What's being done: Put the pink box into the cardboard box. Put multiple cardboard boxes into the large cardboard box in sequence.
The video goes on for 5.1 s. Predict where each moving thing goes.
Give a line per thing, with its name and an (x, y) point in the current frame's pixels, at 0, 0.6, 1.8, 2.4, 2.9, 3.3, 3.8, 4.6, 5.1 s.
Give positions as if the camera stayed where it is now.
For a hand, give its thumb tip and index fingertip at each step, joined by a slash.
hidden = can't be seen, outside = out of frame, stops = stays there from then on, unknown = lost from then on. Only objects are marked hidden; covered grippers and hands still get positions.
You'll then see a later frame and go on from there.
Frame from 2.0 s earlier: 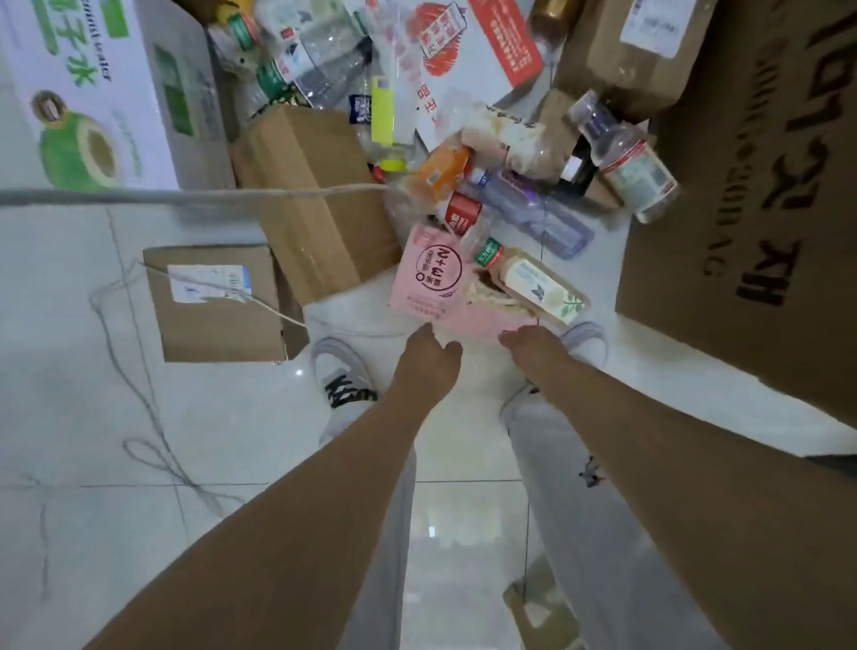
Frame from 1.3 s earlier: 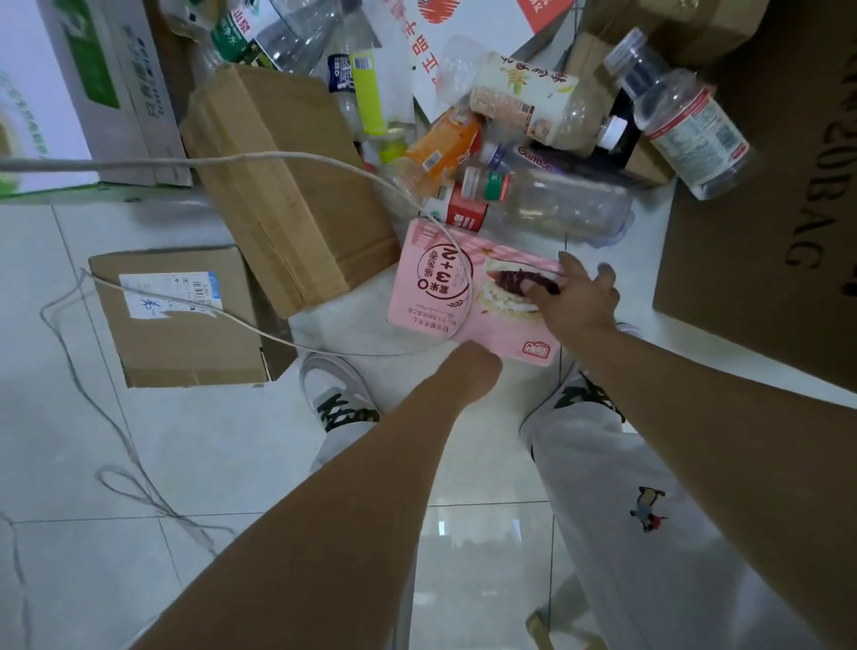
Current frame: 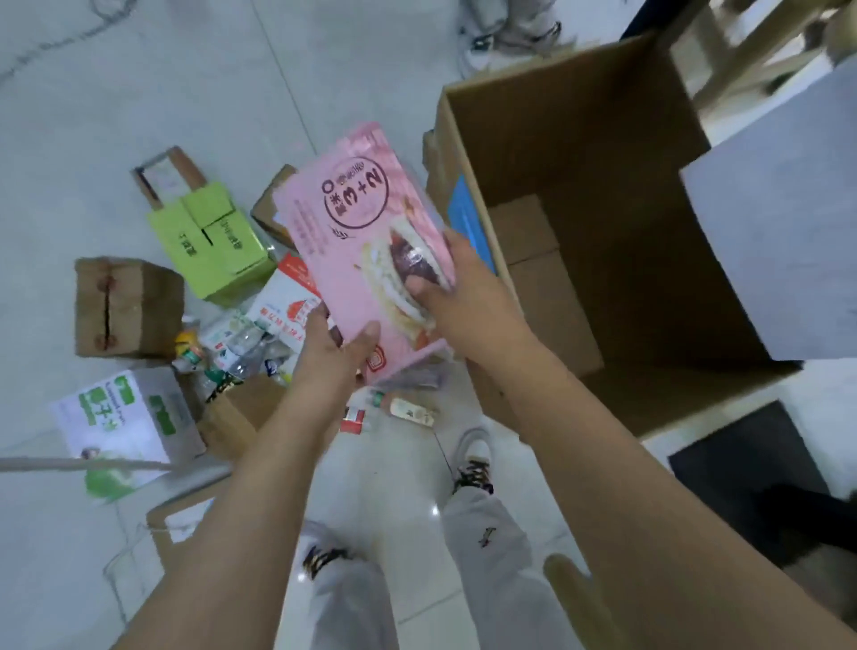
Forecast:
pink snack box: (368, 255) (606, 186) (538, 224) stops
long brown taped cardboard box: (246, 415) (246, 415) (246, 415) (246, 415) (249, 439) (261, 433) (314, 482) (427, 166) (695, 232)
left hand: (374, 324)/(349, 299) (633, 218)/(593, 187) (408, 334)/(404, 314) (261, 521)/(262, 507) (251, 488)/(253, 485) (262, 464)/(256, 471) (314, 513)/(304, 519) (379, 257)/(325, 201) (672, 261)/(641, 247)
right hand: (411, 275)/(434, 228) (657, 199)/(660, 182) (439, 324)/(431, 283) (277, 499)/(284, 478) (282, 434)/(286, 436) (286, 418)/(304, 424) (348, 466)/(368, 477) (511, 215)/(532, 206) (724, 259)/(748, 258)

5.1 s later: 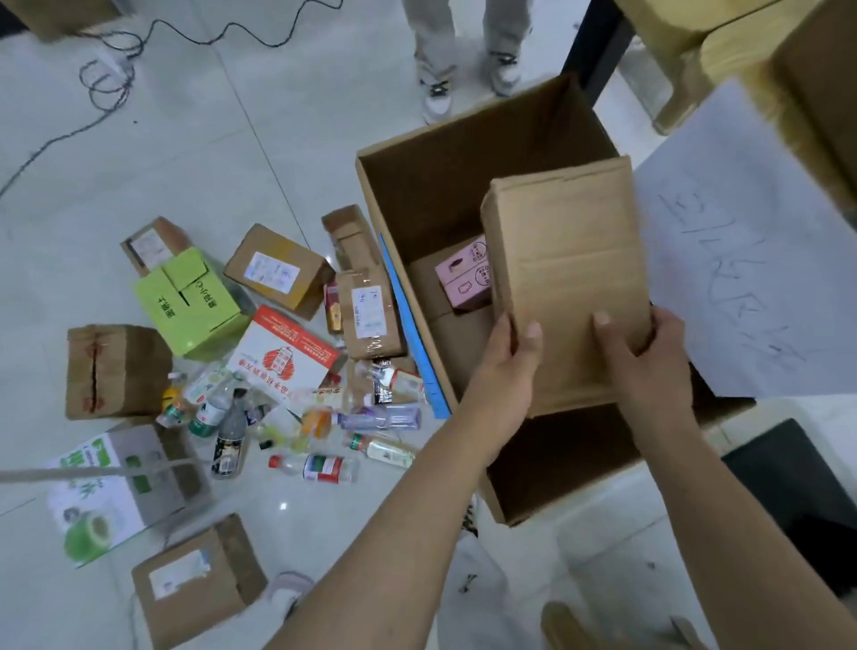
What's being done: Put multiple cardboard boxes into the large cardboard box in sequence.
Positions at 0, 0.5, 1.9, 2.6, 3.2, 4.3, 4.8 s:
long brown taped cardboard box: (568, 284) (488, 334) stops
square cardboard box with blue-white label: (197, 580) (197, 580) (197, 580) (221, 576) (232, 418) (583, 360) (530, 394)
left hand: (535, 319)/(524, 300) (507, 388)/(486, 383) outside (167, 617)/(173, 617) (113, 466)/(129, 448) (573, 389)/(540, 386) (494, 346)/(481, 336)
right hand: (603, 308)/(644, 300) (520, 417)/(531, 390) (152, 643)/(182, 611) (216, 557)/(239, 546) (203, 425)/(269, 382) (625, 322)/(656, 300) (534, 312)/(554, 288)

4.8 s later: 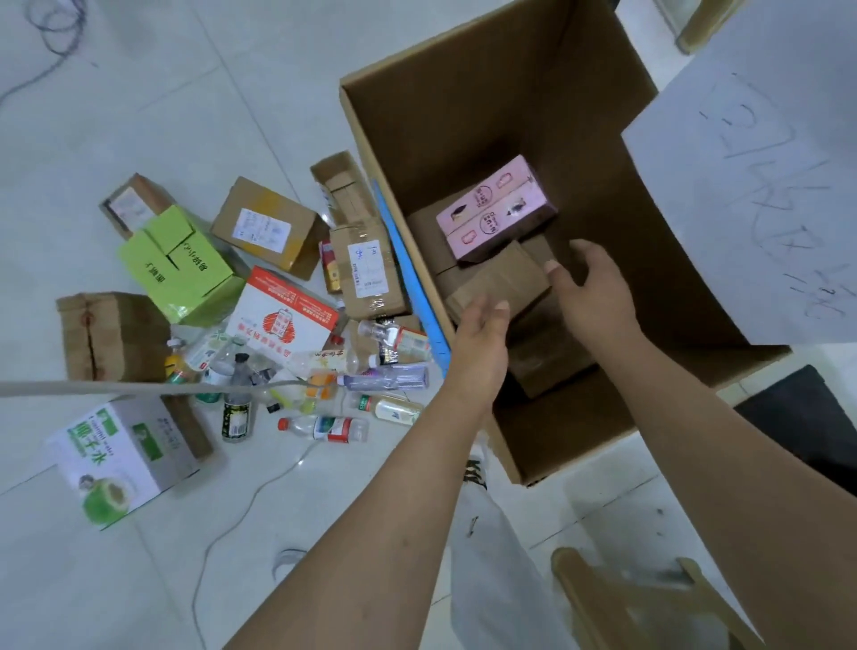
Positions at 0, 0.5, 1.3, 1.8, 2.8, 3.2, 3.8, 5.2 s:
taped cardboard parcel with white label: (367, 268) (367, 268) (363, 269) (386, 255) (418, 48) (538, 146) (439, 224) (439, 224)
left hand: (506, 299)/(490, 289) (284, 362)/(298, 343) (302, 319)/(307, 317) (347, 300)/(352, 299) (288, 121)/(284, 78) (519, 192)/(493, 160) (389, 184)/(365, 162) (362, 363)/(355, 354)
right hand: (550, 259)/(572, 232) (287, 328)/(304, 301) (359, 275)/(383, 272) (373, 271)/(381, 275) (391, 58)/(433, 31) (572, 140)/(589, 129) (467, 159)/(489, 132) (399, 344)/(419, 347)

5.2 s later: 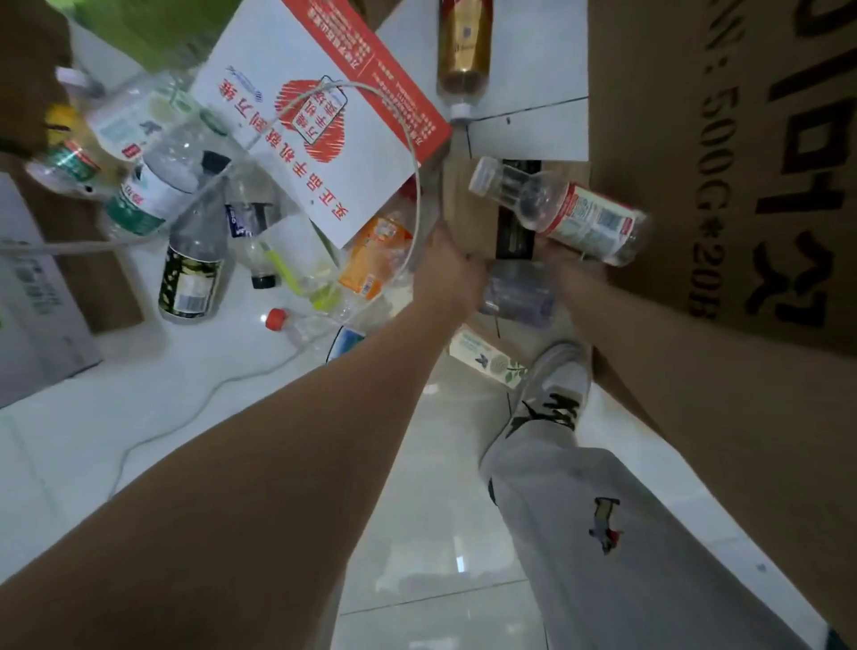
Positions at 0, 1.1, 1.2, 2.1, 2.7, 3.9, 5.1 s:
small cardboard box with black tape: (512, 214) (581, 52) outside outside outside stops
white and green coconut water box: (37, 295) (37, 295) (37, 295) (37, 295) (37, 295) outside (80, 307)

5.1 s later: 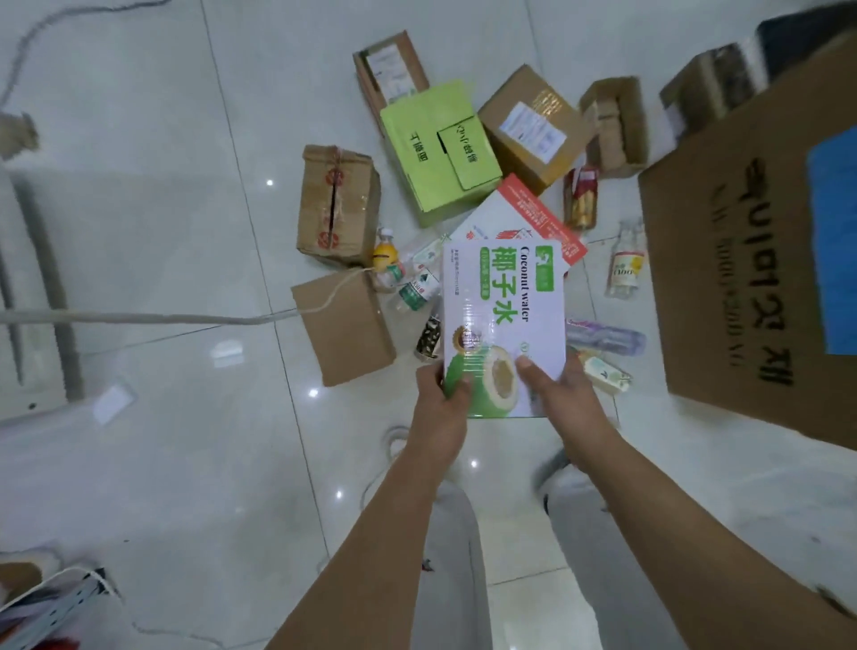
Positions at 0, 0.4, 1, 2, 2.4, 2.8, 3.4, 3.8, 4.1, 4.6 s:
white and green coconut water box: (503, 327) (674, 255) outside outside stops
plain brown open cardboard box: (344, 326) (344, 326) (344, 326) (344, 326) (344, 326) (344, 326) (348, 318) (359, 345) (420, 354) (716, 288)
left hand: (469, 375)/(450, 363) (656, 289)/(615, 289) outside outside (658, 339)/(646, 325) (375, 378)/(384, 370) (332, 349)/(327, 359) (342, 369)/(346, 376) (403, 388)/(406, 394) outside
right hand: (516, 353)/(528, 338) (713, 308)/(747, 285) outside outside (670, 326)/(648, 320) (411, 357)/(415, 346) (362, 334)/(373, 329) (386, 342)/(384, 341) (465, 353)/(450, 350) outside

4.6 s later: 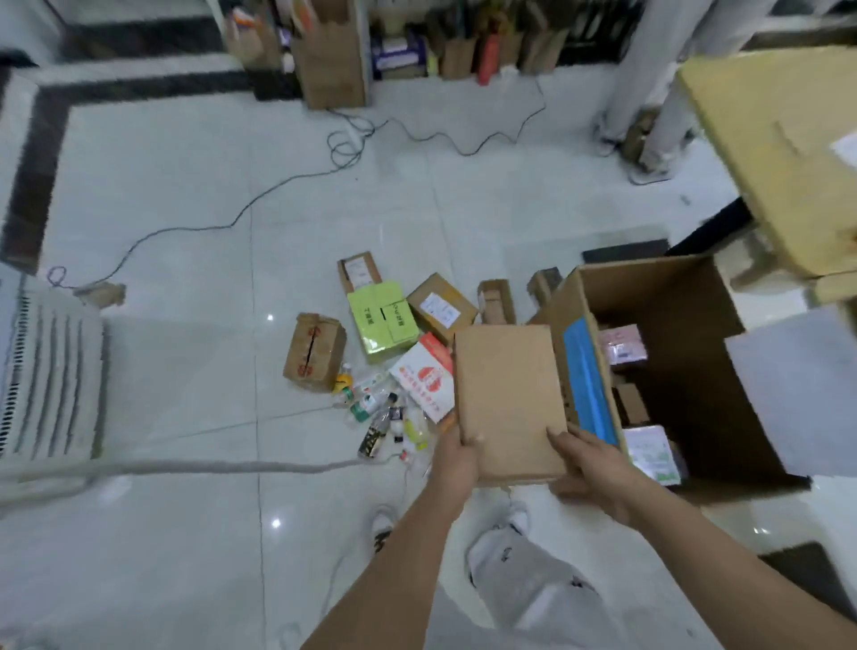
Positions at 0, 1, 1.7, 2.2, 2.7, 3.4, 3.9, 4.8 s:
plain brown open cardboard box: (509, 402) (648, 340) (642, 340) (642, 340) (642, 340) (642, 340) hidden hidden
left hand: (478, 436)/(477, 425) (774, 361)/(753, 358) (799, 338)/(749, 324) (709, 336)/(693, 328) (440, 311)/(449, 310) (418, 356)/(424, 355) (425, 390)/(425, 392) (435, 399)/(437, 398)
right hand: (547, 430)/(552, 426) outside/(819, 395) (799, 337)/(758, 348) (712, 333)/(696, 335) (538, 345)/(537, 351) (490, 323)/(489, 323) (450, 363)/(455, 363) (462, 353)/(467, 355)

